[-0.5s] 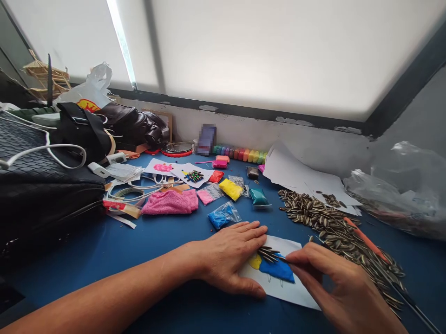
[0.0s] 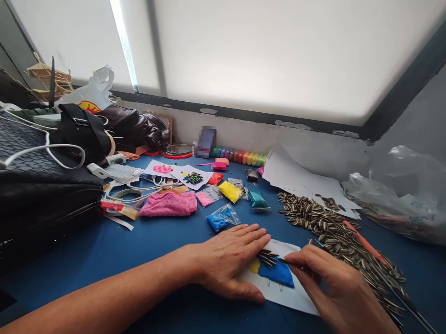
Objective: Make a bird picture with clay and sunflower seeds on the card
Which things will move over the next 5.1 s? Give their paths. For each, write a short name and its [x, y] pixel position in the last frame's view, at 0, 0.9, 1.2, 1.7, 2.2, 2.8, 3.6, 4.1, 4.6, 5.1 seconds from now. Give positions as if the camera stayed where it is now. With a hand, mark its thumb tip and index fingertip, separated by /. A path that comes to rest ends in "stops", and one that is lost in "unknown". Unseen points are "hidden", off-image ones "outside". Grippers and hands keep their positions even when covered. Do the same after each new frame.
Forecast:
sunflower seed: [281, 260] [269, 269] stops
sunflower seed: hidden hidden hidden hidden hidden hidden hidden [311, 236] [295, 247] [276, 271]
right hand: [291, 267]/[283, 266] [279, 273]/[270, 276] [278, 272]/[271, 278] [278, 272]/[272, 275] [277, 269]/[277, 283] [276, 268]/[275, 279] [311, 240]/[305, 243] [314, 237]/[307, 235] [298, 249]/[292, 249] [285, 274]/[277, 277]

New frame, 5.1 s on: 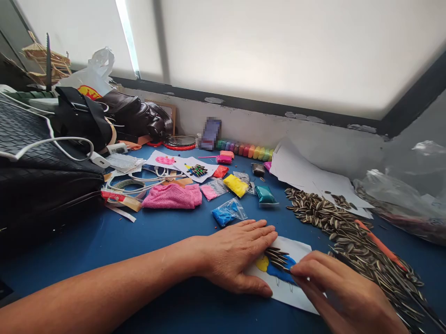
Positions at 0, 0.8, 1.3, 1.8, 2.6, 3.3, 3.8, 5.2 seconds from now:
sunflower seed: [288, 271] [276, 268] [275, 268] [274, 269] [278, 268] [278, 268] [278, 268] hidden
sunflower seed: hidden hidden hidden hidden hidden [326, 252] [326, 244] [277, 274]
right hand: [299, 275]/[289, 277] [291, 277]/[279, 278] [289, 274]/[278, 276] [287, 272]/[279, 278] [298, 271]/[291, 268] [330, 251]/[328, 258] [327, 244]/[320, 239] [292, 279]/[281, 278]

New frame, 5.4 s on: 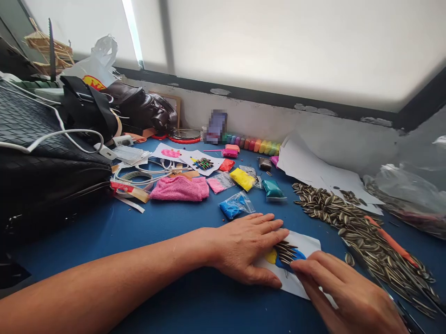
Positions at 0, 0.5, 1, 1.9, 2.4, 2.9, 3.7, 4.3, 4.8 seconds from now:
right hand: [304, 273]/[293, 272] [301, 274]/[290, 274] [307, 271]/[291, 277] [306, 273]/[292, 278] [355, 248]/[340, 252] unknown

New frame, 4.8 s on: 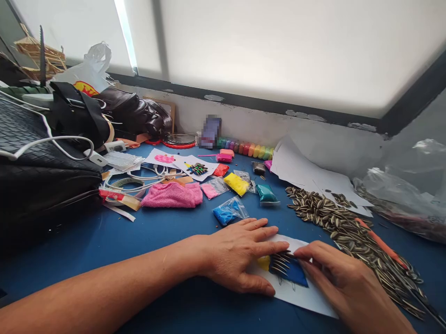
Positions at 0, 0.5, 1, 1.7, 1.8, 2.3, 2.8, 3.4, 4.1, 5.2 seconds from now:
white card with clay bird: [288, 270] [288, 270] [288, 270] [288, 270] [288, 270] [288, 270] [288, 270] [287, 266] [288, 267] [283, 258]
sunflower seed: hidden hidden hidden hidden hidden hidden hidden [310, 220] [317, 227] [295, 242]
right hand: [301, 260]/[293, 260] [299, 256]/[293, 265] [297, 256]/[291, 264] [297, 254]/[292, 260] [298, 254]/[289, 257] [297, 255]/[288, 259] [319, 239]/[312, 240] [316, 223]/[307, 218] [323, 229]/[316, 224] [296, 244]/[294, 250]

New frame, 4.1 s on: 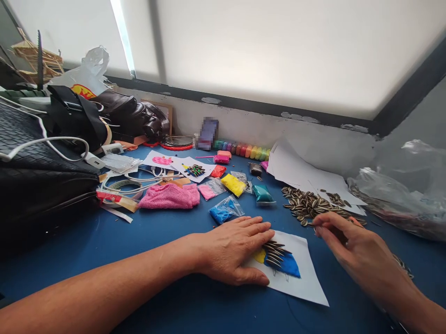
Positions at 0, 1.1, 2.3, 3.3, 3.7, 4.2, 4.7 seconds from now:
white card with clay bird: [282, 263] [278, 255] stops
sunflower seed: [311, 225] [289, 239] [280, 240] stops
left hand: [271, 291]/[277, 234] [268, 289]/[283, 237] [274, 294]/[283, 239] stops
right hand: [317, 226]/[310, 222] [291, 242]/[289, 247] [286, 241]/[282, 242] [285, 242]/[279, 244] [284, 239]/[281, 249] stops

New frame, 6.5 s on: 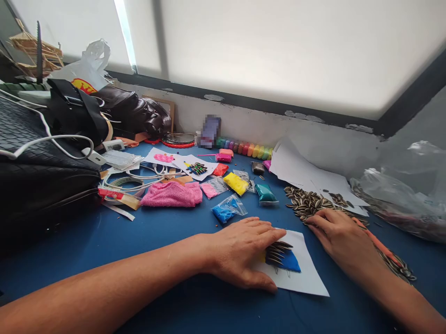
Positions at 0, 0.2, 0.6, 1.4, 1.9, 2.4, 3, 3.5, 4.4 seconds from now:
sunflower seed: hidden [309, 221] [313, 234] [291, 253] [288, 253] stops
left hand: [278, 297]/[288, 235] [276, 297]/[287, 234] [274, 295]/[285, 234] [273, 293]/[286, 237] [275, 295]/[288, 242] [275, 296]/[287, 242] [276, 297]/[288, 245] [277, 297]/[289, 241] [278, 293]/[284, 238]
right hand: [307, 222]/[304, 225] [309, 221]/[307, 227] [314, 235]/[314, 239] [302, 256]/[296, 259] [300, 256]/[292, 257] [298, 257]/[291, 256] [293, 248]/[285, 258] [301, 245]/[299, 249] [289, 238]/[284, 245]

